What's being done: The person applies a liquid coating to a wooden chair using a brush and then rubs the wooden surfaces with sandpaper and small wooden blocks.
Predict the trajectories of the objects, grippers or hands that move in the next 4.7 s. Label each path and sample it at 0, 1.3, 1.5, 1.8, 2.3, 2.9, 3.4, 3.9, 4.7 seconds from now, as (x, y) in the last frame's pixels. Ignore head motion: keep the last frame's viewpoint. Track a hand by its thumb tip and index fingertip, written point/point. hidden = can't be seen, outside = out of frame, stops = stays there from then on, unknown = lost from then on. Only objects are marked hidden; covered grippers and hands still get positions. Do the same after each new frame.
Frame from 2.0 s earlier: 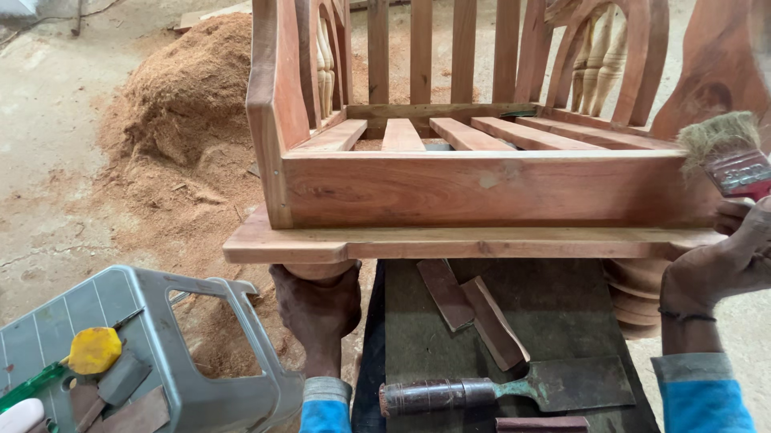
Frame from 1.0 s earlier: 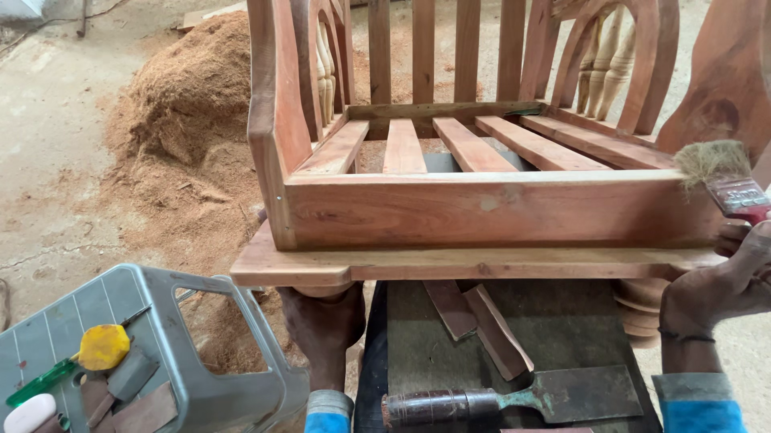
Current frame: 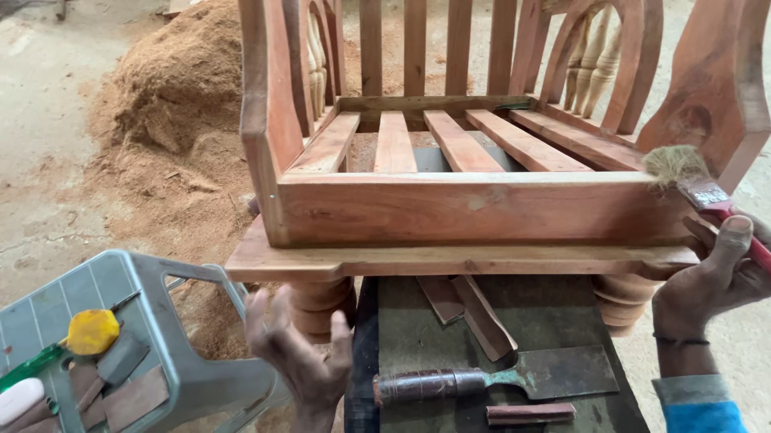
red-handled paintbrush: (704, 194) (526, 153) (529, 163) (534, 157) (595, 305) (550, 376) (535, 392) (519, 432) (519, 432)
curled folded sandpaper strip: (485, 319) (485, 319) (485, 319) (485, 319) (485, 319) (499, 338) (433, 278) (508, 350) (512, 341)
left hand: (340, 310)/(277, 286) (404, 292)/(375, 290) (493, 312)/(468, 280) (395, 314)/(370, 268) (502, 355)/(486, 308) (469, 323)/(480, 310) (401, 280)/(396, 264) (475, 332)/(476, 320) (462, 326)/(442, 300)
right hand: (742, 228)/(719, 217) (575, 160)/(574, 159) (572, 163)/(573, 161) (575, 161)/(573, 157) (642, 253)/(624, 277) (565, 321)/(574, 359) (575, 357)/(565, 388) (572, 389)/(569, 336) (535, 345)/(532, 331)

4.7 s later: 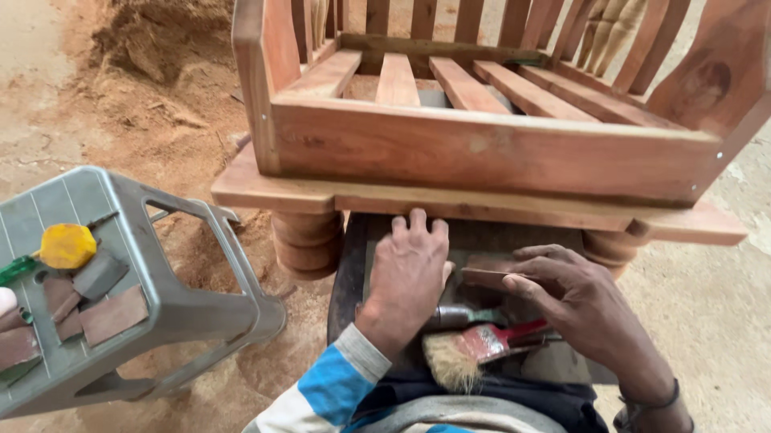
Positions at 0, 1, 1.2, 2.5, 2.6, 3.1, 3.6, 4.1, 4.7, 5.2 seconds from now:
curled folded sandpaper strip: (494, 274) (441, 285) (430, 288) (463, 295) stops
flat folded sandpaper piece: hidden (460, 219) (465, 227) (611, 205) (594, 214) (586, 209) (583, 204) (587, 208) (455, 183) (466, 182)
left hand: (446, 264)/(429, 238) (414, 220)/(424, 209) (419, 223)/(431, 213) (486, 258)/(511, 211) (493, 260)/(520, 212) (393, 231)/(399, 187) (343, 201)/(334, 179) (357, 212)/(350, 178) stops
right hand: (515, 284)/(514, 273) (486, 268)/(467, 253) (454, 303)/(433, 292) (616, 224)/(608, 194) (607, 229)/(595, 202) (590, 248)/(592, 195) (588, 235)/(584, 197) (587, 251)/(596, 188) (494, 250)/(479, 196) (489, 240)/(476, 183)

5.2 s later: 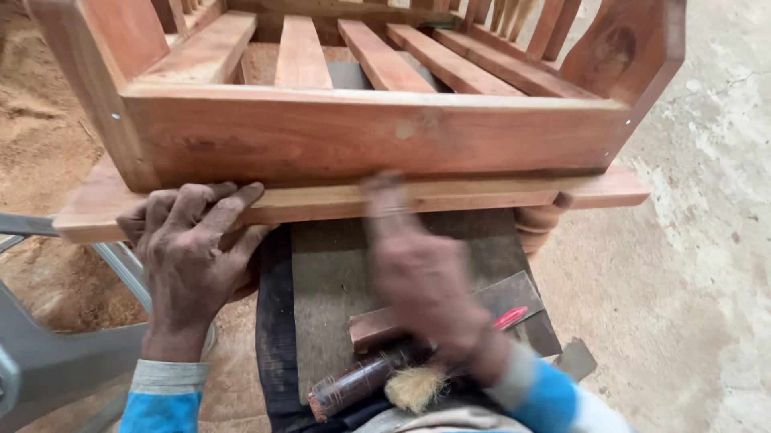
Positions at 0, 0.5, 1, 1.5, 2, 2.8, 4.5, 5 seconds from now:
red-handled paintbrush: (434, 378) (434, 378) (434, 378) (439, 398) (521, 297) (474, 288) (460, 267) (460, 267)
wide chisel with dark handle: (404, 357) (404, 357) (404, 357) (422, 371) (420, 357) (237, 289) outside hidden
flat folded sandpaper piece: (383, 183) (419, 185) (513, 236) (487, 326) (598, 246) (552, 222) (491, 201) (471, 188)
left hand: (269, 230)/(253, 190) (278, 234)/(259, 196) (405, 364)/(395, 335) (413, 375)/(384, 341) (399, 374)/(377, 343) (228, 338)/(210, 308) (29, 268)/outside (301, 228)/(250, 177)
right hand: (416, 239)/(395, 180) (450, 240)/(432, 184) (516, 258)/(502, 217) (489, 338)/(486, 302) (595, 265)/(594, 229) (550, 230)/(552, 193) (498, 235)/(493, 197) (445, 227)/(444, 189)

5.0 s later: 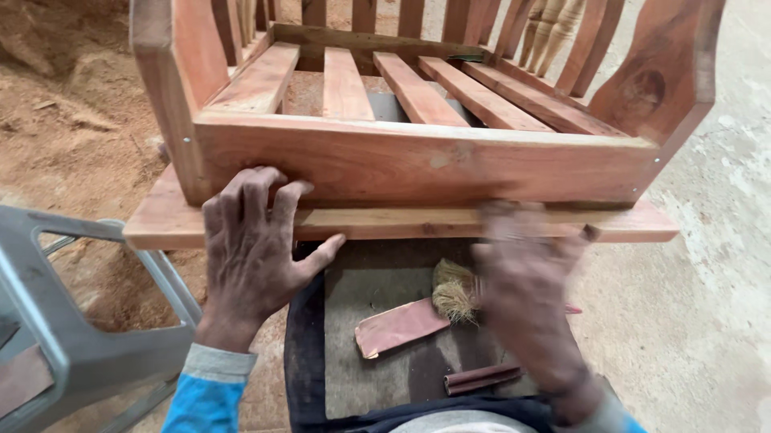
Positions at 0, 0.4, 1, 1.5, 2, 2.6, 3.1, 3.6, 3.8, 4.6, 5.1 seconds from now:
flat folded sandpaper piece: (506, 214) (555, 205) (535, 207) (559, 206) (641, 189) (553, 214) (372, 220) (412, 216) (359, 219) (321, 237) (298, 241)
left hand: (341, 240)/(301, 189) (328, 240)/(293, 202) (323, 236)/(292, 200) (319, 238)/(286, 203) (318, 237)/(274, 214) (310, 237)/(273, 213) (289, 234)/(259, 210) (266, 238)/(253, 211) (259, 238)/(253, 211) (266, 247)/(250, 222) (256, 245)/(250, 225)
right hand: (478, 249)/(478, 212) (519, 246)/(526, 217) (496, 241)/(495, 216) (532, 236)/(533, 217) (650, 216)/(634, 184) (564, 253)/(555, 218) (415, 266)/(385, 221) (442, 264)/(406, 215) (412, 264)/(364, 218) (392, 268)/(330, 244) (380, 263)/(316, 243)

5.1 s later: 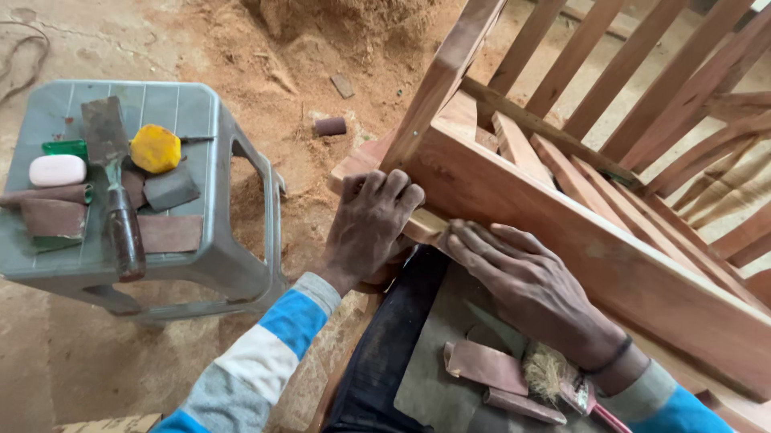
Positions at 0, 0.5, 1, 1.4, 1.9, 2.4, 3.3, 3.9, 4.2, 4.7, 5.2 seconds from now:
flat folded sandpaper piece: (449, 233) (462, 236) (462, 237) (444, 233) (446, 238) (440, 240) (432, 243) (487, 243) (446, 216) (475, 246) (490, 254)
left hand: (406, 217)/(417, 199) (406, 217)/(416, 197) (411, 224)/(419, 197) (411, 226)/(417, 198) (443, 262)/(427, 184) (532, 262)/(541, 192) (441, 112)/(415, 78) (388, 114)/(366, 107) (395, 119)/(376, 100) (395, 124)/(377, 102) (404, 125)/(397, 101)
right hand: (503, 292)/(469, 243) (516, 293)/(476, 242) (516, 300)/(474, 249) (480, 293)/(456, 242) (473, 299)/(454, 246) (491, 322)/(482, 288) (465, 301)/(450, 265) (500, 291)/(479, 251) (463, 275)/(446, 231) (492, 290)/(473, 249) (505, 298)/(486, 251)

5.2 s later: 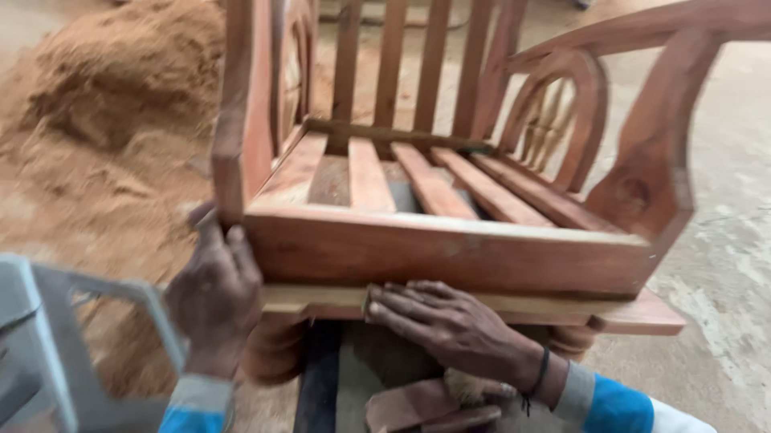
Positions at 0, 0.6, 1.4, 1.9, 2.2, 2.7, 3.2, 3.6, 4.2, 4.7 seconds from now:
flat folded sandpaper piece: (370, 302) (324, 303) (320, 311) (366, 318) (323, 304) (398, 311) (448, 306) (419, 304) (423, 313) (386, 306)
left hand: (236, 228)/(221, 207) (247, 225)/(235, 212) (244, 233)/(231, 217) (241, 234)/(227, 219) (242, 233)/(230, 219) (238, 232)/(229, 219) (239, 232)/(226, 218) (243, 231)/(231, 217) (244, 233)/(237, 219) (242, 235)/(230, 219)
right hand: (402, 332)/(363, 303) (387, 341)/(344, 311) (379, 347)/(333, 312) (396, 345)/(348, 316) (379, 316)/(334, 297) (379, 308)/(388, 284) (425, 308)/(420, 294) (402, 311)/(404, 301) (413, 327)/(428, 319) (386, 325)/(380, 303)

